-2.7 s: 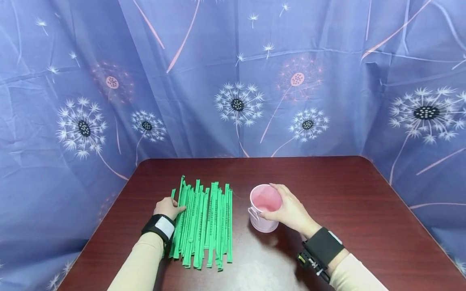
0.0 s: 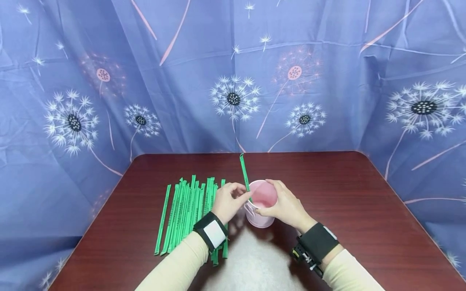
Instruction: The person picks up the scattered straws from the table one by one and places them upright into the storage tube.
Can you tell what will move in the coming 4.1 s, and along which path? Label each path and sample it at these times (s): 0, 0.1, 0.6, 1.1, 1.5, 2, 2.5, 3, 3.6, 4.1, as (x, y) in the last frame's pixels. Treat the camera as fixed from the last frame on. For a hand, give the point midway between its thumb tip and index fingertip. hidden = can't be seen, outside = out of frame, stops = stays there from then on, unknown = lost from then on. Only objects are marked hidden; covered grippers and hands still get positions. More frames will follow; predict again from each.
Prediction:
green wrapped straw: (248, 188) (247, 187) (262, 183) stops
green wrapped straw: (163, 218) (163, 218) (163, 218) (163, 218) (161, 216) (174, 185) (219, 154) (238, 172) (245, 185) (248, 189)
left hand: (252, 192) (250, 192) (214, 178) (169, 194) (169, 204) (184, 177) (219, 145) (237, 162) (244, 178) (248, 184)

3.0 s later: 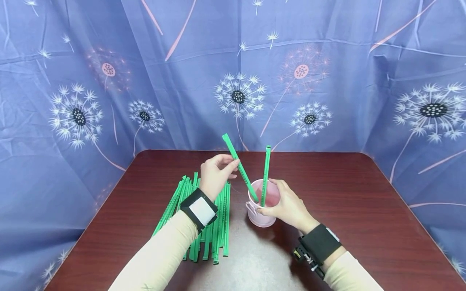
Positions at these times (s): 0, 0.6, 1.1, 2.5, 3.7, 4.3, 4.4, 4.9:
green wrapped straw: (242, 171) (249, 185) (252, 188) stops
green wrapped straw: hidden hidden hidden (169, 215) (200, 164) (226, 154) (231, 158) (239, 169)
left hand: (241, 160) (247, 177) (251, 183) (179, 201) (201, 150) (223, 145) (227, 149) (234, 161)

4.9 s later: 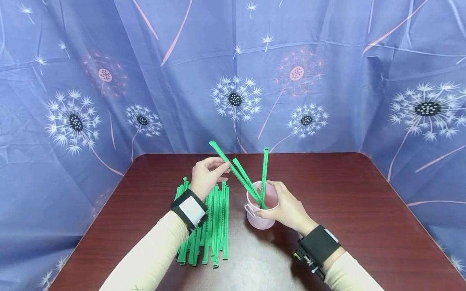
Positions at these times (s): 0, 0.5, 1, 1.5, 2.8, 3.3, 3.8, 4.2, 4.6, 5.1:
green wrapped straw: (237, 171) (244, 181) (248, 185) stops
green wrapped straw: hidden hidden hidden hidden (172, 219) (178, 195) (203, 162) (223, 165) (233, 174) (240, 181)
left hand: (232, 163) (242, 173) (246, 180) (245, 182) (181, 207) (183, 178) (201, 150) (218, 155) (232, 168) (239, 178)

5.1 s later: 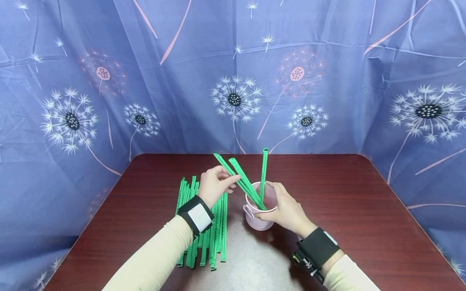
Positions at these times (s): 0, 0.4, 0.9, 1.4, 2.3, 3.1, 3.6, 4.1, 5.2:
green wrapped straw: (240, 182) (246, 189) (248, 190) (247, 190) (247, 190) (247, 190) (247, 190) (247, 190) hidden
green wrapped straw: hidden hidden hidden hidden (175, 213) (195, 160) (220, 165) (224, 165) (248, 190)
left hand: (238, 179) (245, 188) (248, 190) (223, 188) (183, 203) (196, 155) (222, 163) (226, 163) (248, 192)

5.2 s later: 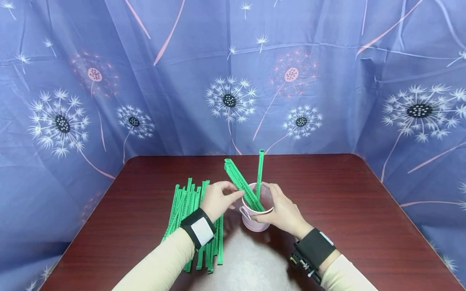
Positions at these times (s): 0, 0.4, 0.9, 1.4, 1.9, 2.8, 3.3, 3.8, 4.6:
green wrapped straw: hidden hidden hidden (165, 227) (169, 223) (202, 181) (214, 170) (221, 171) (238, 185)
left hand: (244, 193) (246, 196) (228, 196) (178, 207) (179, 208) (196, 161) (204, 155) (210, 158) (231, 177)

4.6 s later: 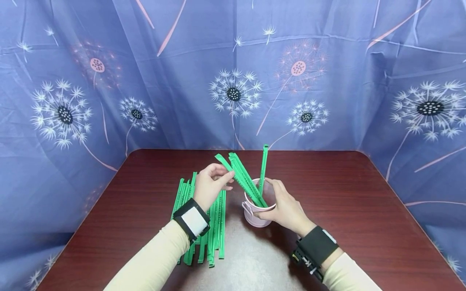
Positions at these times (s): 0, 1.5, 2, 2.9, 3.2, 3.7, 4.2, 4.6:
green wrapped straw: hidden (173, 215) (174, 213) (213, 153) (221, 159) (233, 170) (245, 185) (245, 185)
left hand: (234, 173) (181, 195) (181, 199) (195, 132) (206, 138) (222, 153) (234, 168) (235, 171)

